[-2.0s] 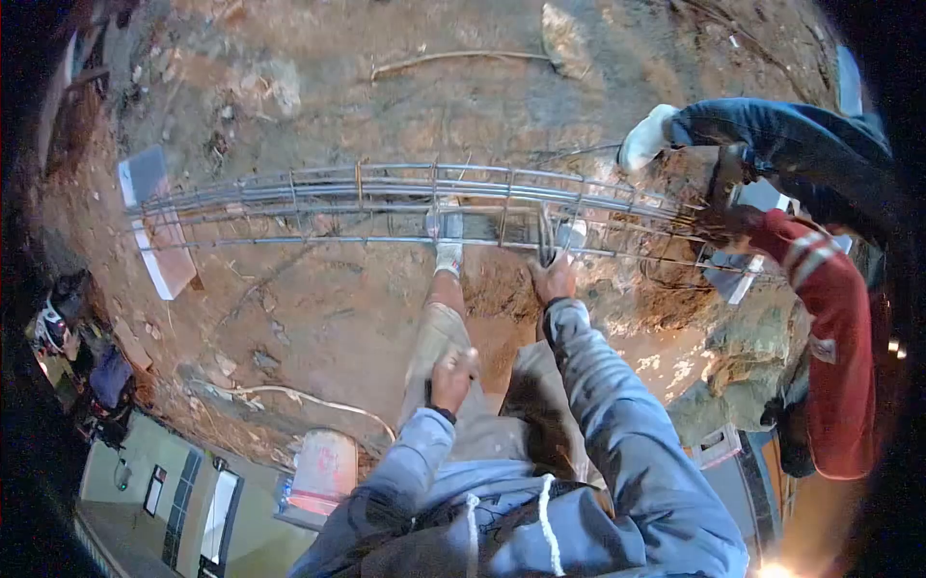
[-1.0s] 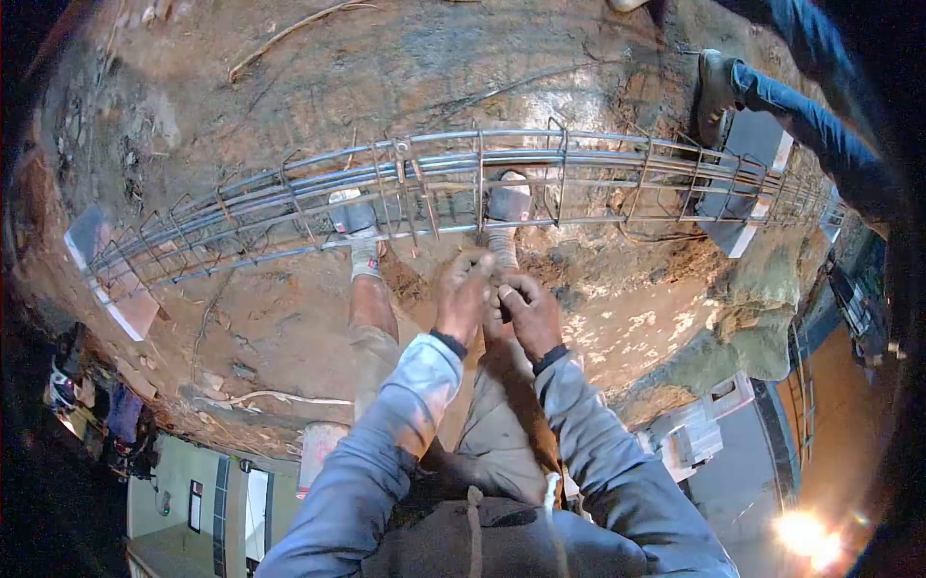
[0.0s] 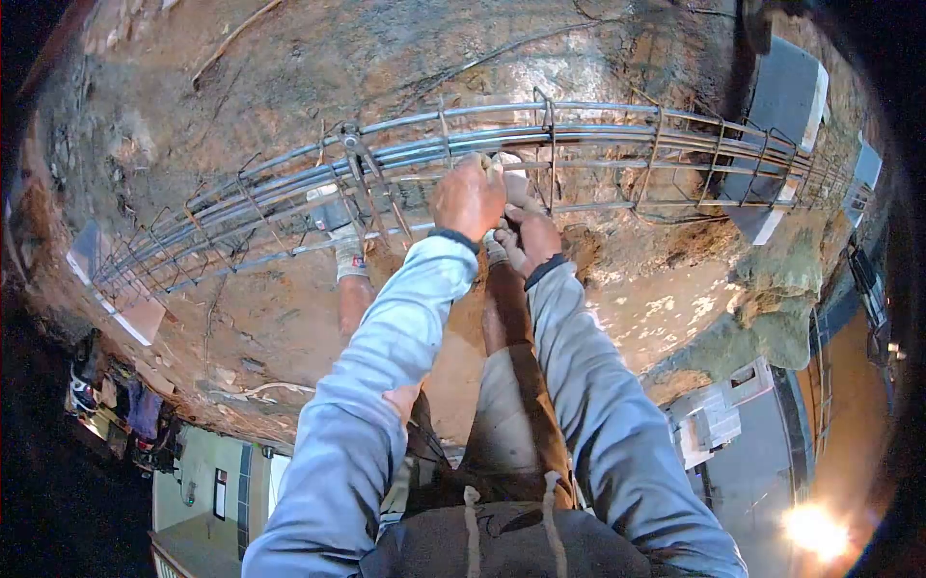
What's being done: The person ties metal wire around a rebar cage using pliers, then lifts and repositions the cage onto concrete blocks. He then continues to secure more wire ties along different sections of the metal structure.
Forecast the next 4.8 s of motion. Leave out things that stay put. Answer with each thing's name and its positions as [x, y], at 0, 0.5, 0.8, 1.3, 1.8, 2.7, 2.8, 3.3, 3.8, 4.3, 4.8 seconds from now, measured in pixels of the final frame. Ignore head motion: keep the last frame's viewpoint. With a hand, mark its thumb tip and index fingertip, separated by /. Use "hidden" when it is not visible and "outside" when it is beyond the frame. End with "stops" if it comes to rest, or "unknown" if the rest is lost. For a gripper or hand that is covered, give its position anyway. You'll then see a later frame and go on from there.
thin metal tie wire: [501, 195] [483, 193] [473, 192] [455, 190] [449, 195] [444, 179] [445, 178] [448, 185] [453, 182] [449, 184] [441, 189]
left hand: [498, 170]/[482, 171] [518, 165]/[516, 162] [519, 162]/[511, 154] [441, 172]/[445, 168] [426, 199]/[434, 191] [426, 166]/[441, 163] [426, 166]/[442, 168] [430, 180]/[446, 184] [436, 176]/[452, 176] [440, 179]/[447, 179] [432, 174]/[442, 181]
right hand: [511, 208]/[504, 195] [514, 193]/[510, 206] [495, 175]/[499, 177] [460, 174]/[454, 181] [455, 184]/[462, 186] [450, 181]/[462, 179] [451, 185]/[462, 182] [452, 198]/[464, 194] [458, 190]/[469, 190] [447, 190]/[456, 185] [458, 179]/[451, 183]

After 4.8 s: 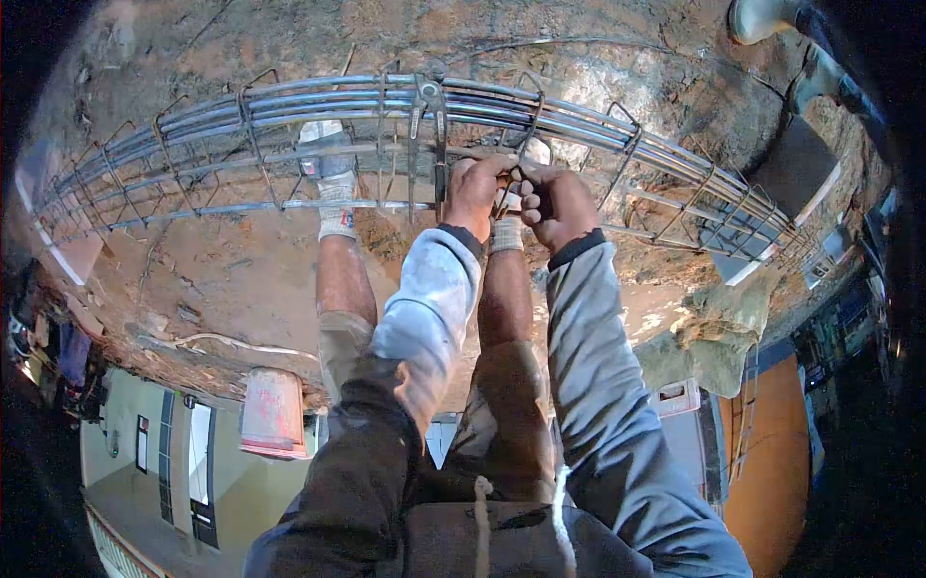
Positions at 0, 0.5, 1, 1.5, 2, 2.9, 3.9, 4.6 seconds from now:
long-handled steel pliers: [428, 142] [428, 142] [428, 142] [428, 142] [463, 128] [559, 231] [548, 220] [566, 238]
left hand: [517, 157]/[525, 168] [511, 157]/[517, 159] [510, 157]/[517, 157] [466, 227]/[480, 218] [500, 176]/[514, 184] [513, 161]/[518, 163] [515, 159]/[517, 164] [497, 189]/[489, 192]
right hand: [532, 169]/[524, 170] [530, 190]/[527, 162] [526, 175]/[531, 177] [424, 156]/[465, 146] [461, 117]/[475, 114] [582, 270]/[593, 209] [575, 258]/[583, 221] [555, 246]/[568, 259]

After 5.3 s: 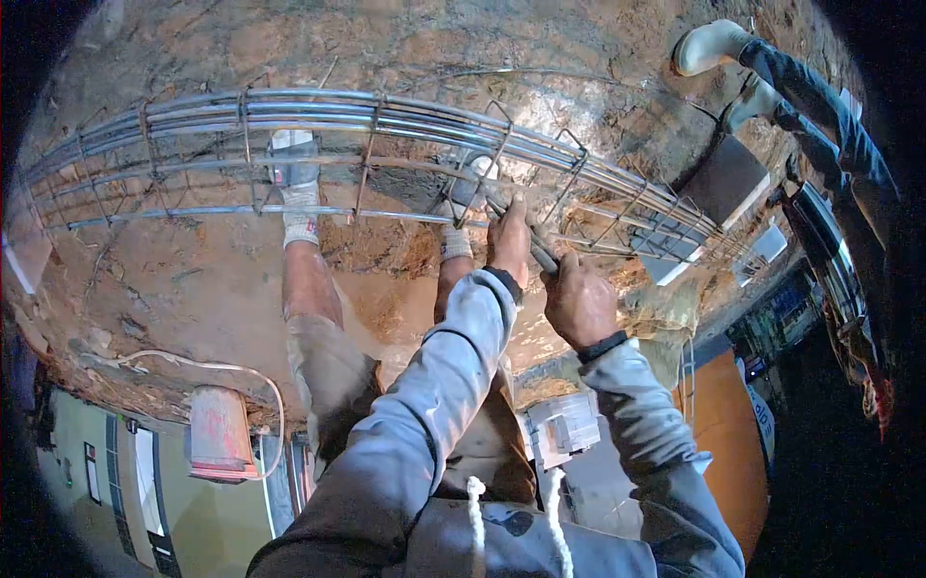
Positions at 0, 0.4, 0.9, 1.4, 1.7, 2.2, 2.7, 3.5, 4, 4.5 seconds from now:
long-handled steel pliers: [532, 243] [536, 247] [532, 242] [512, 273] [498, 271] [494, 283] [500, 468] [490, 482] [489, 462] [488, 440]
left hand: [519, 194]/[533, 212] [522, 208]/[541, 219] [520, 202]/[536, 226] [525, 260]/[526, 261] [494, 273]/[503, 275] [402, 282]/[411, 282] [80, 315]/[113, 306] [244, 522]/[228, 498] [346, 576]/[331, 551] [221, 557]/[215, 527]
right hand: [552, 276]/[569, 264] [542, 273]/[543, 291] [553, 288]/[570, 267] [499, 327]/[488, 335] [492, 314]/[478, 317] [488, 315]/[493, 300] [480, 487]/[468, 490] [489, 497]/[478, 475] [559, 420]/[555, 392] [477, 456]/[479, 436]

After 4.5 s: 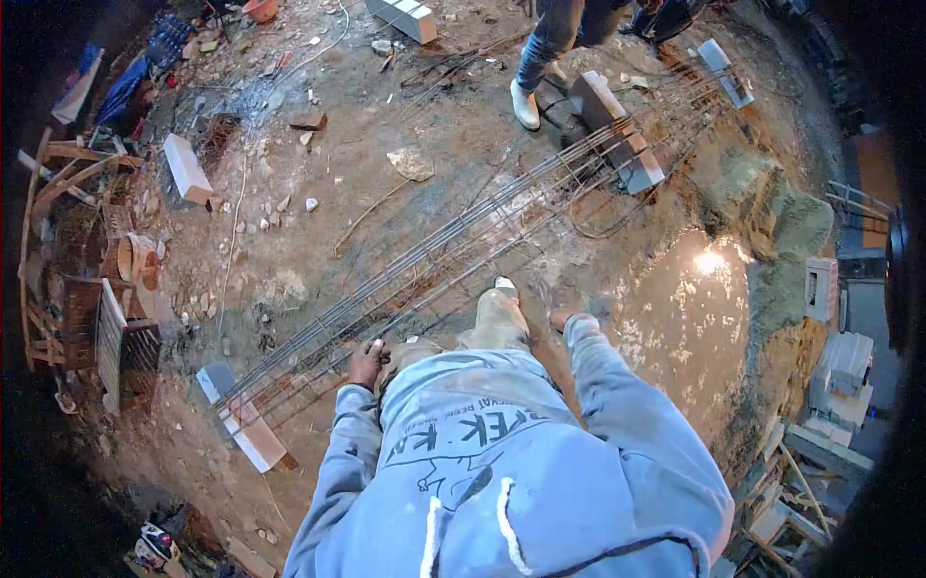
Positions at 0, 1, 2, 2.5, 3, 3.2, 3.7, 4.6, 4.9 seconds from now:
long-handled steel pliers: [548, 299] [503, 292] [463, 293] [384, 270] hidden hidden hidden [352, 404] [358, 394]
left hand: [377, 339]/[383, 346] [322, 462]/[331, 464] [312, 409]/[319, 415] [296, 418]/[305, 415] [271, 449]/[280, 449] [267, 467]/[276, 467] [300, 551]/[309, 554] [240, 356]/[245, 358] [288, 314]/[290, 317]
right hand: [555, 313]/[560, 313] [498, 287]/[508, 290] [476, 307]/[482, 305] [373, 255]/[381, 253] [255, 330]/[262, 325] [240, 345]/[247, 341] [238, 350]/[246, 350] [352, 408]/[364, 407] [355, 404]/[369, 410]

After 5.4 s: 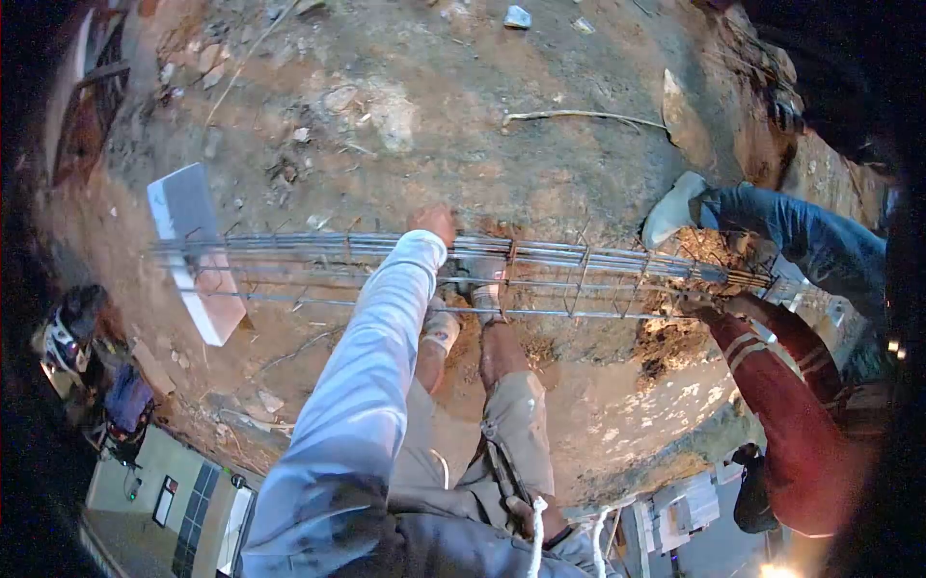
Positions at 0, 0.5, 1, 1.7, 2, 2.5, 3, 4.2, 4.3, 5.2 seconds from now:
long-handled steel pliers: [503, 470] [503, 476] [503, 482] [520, 444] [515, 438] [503, 446] [488, 440] outside outside hidden
thin metal tie wire: hidden hidden hidden hidden [467, 170] [476, 166] hidden hidden hidden outside
left hand: [450, 221]/[444, 213] [393, 336]/[387, 328] [368, 367]/[360, 349] [435, 204]/[426, 185] [425, 196]/[418, 193] [443, 176]/[439, 177] [416, 262]/[408, 245] outside outside outside
right hand: [510, 501]/[513, 494] [510, 481]/[515, 462] [510, 475]/[513, 470] [520, 465]/[519, 474] [519, 463]/[524, 466] [519, 471]/[514, 450] [483, 459]/[479, 456] outside outside unknown

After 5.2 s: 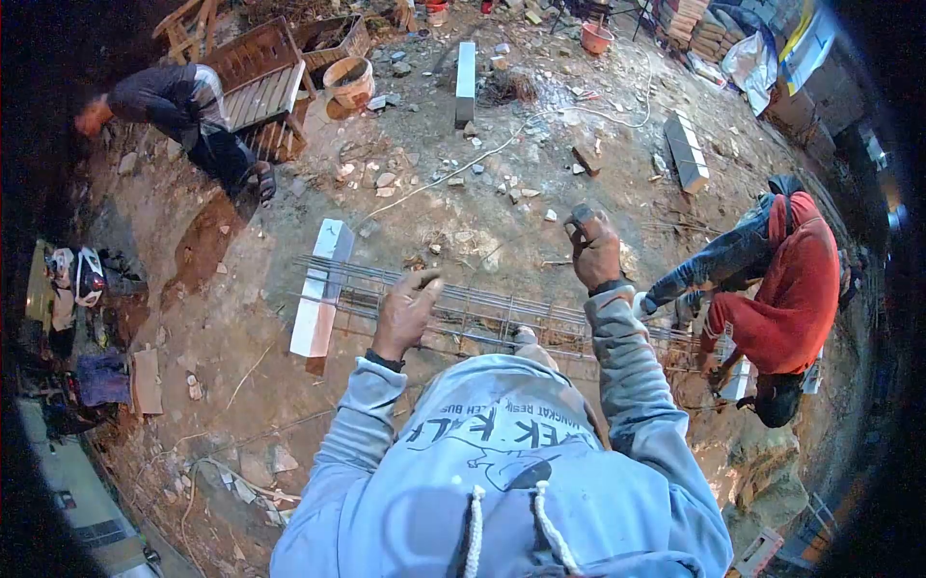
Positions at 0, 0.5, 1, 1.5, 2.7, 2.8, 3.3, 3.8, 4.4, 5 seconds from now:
long-handled steel pliers: [582, 227] [567, 271] [590, 336] [606, 357] [653, 464] [629, 470] [651, 467] [574, 466] [492, 501] [510, 450]
thin metal tie wire: [451, 275] [485, 270] [509, 285] [534, 285] [621, 381] [606, 381] [523, 375] [431, 362] hidden hidden
left hand: [435, 284]/[435, 272] [453, 268]/[469, 278] [497, 269]/[497, 273] [528, 263]/[536, 263] [626, 365]/[629, 371] [642, 378]/[639, 382] [552, 359]/[566, 373] [414, 356]/[435, 358] [365, 356]/[387, 359] [388, 356]/[406, 366]
right hand: [573, 229]/[574, 214] [567, 273]/[564, 259] [584, 340]/[583, 327] [593, 368]/[597, 354] [660, 446]/[655, 443] [630, 454]/[627, 452] [658, 441]/[656, 434] [560, 469]/[557, 455] [481, 507]/[472, 496] [512, 474]/[519, 464]

